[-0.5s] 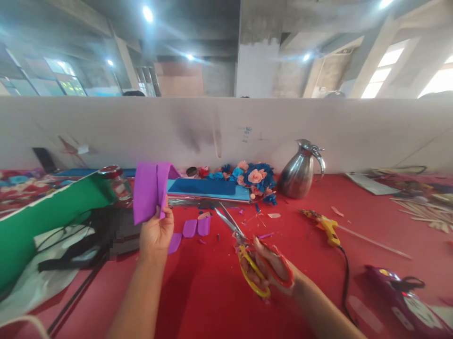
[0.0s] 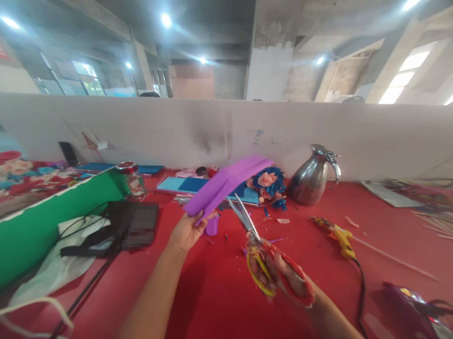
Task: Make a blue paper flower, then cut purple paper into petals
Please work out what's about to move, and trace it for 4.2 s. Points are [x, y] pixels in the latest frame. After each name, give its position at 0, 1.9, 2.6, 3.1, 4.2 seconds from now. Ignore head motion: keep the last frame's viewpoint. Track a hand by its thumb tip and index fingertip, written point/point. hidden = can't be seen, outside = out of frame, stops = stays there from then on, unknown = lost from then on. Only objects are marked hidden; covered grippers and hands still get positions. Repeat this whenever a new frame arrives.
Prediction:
folded purple paper strip: [225, 185] [187, 258] [183, 262] stops
scissors with yellow and red handles: hidden outside [205, 333] hidden [197, 329]
left hand: [202, 213]/[198, 199] [167, 306]/[160, 285] [162, 321]/[160, 311] [164, 317]/[163, 307] [160, 318]/[161, 309]

